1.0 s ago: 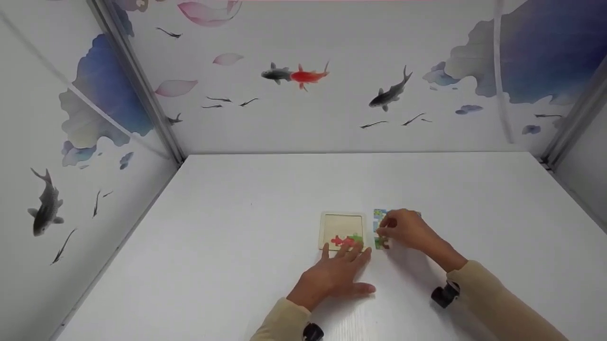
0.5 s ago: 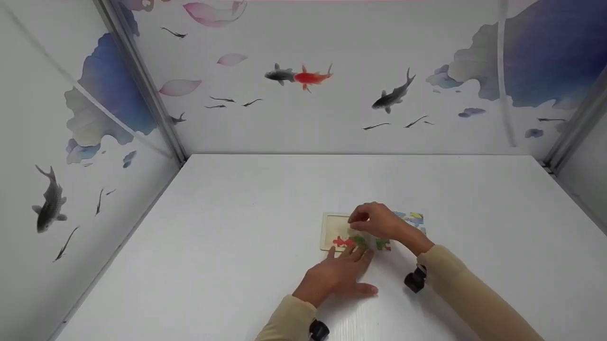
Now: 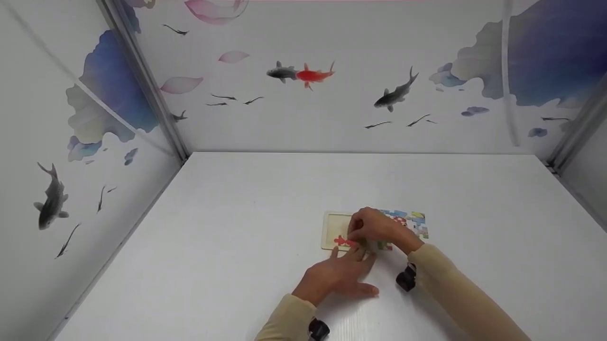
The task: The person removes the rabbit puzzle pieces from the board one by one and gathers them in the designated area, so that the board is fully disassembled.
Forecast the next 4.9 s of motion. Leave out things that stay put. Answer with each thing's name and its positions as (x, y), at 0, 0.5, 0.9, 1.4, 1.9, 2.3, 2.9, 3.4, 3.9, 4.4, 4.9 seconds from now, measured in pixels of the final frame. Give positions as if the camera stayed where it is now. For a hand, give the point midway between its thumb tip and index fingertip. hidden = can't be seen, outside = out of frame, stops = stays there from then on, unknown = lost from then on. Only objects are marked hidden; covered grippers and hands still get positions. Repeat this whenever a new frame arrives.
red puzzle piece: (345, 242) (345, 241) (345, 241) (343, 241) (365, 220) (387, 213) (398, 216) (399, 222) (402, 240) (402, 245) (403, 245)
right hand: (352, 236) (353, 236) (353, 235) (352, 236) (378, 220) (398, 212) (407, 214) (408, 219) (410, 238) (410, 242) (402, 235)

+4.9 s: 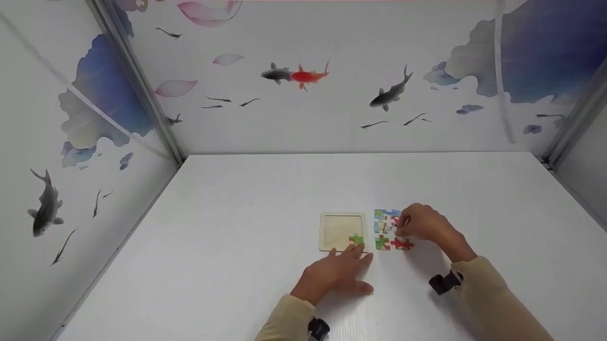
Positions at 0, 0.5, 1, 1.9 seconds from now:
green puzzle piece: (357, 240) (357, 240) (357, 241) (415, 231)
left hand: (377, 272) (341, 259) unknown
right hand: (400, 234) (368, 229) (358, 238) (405, 223)

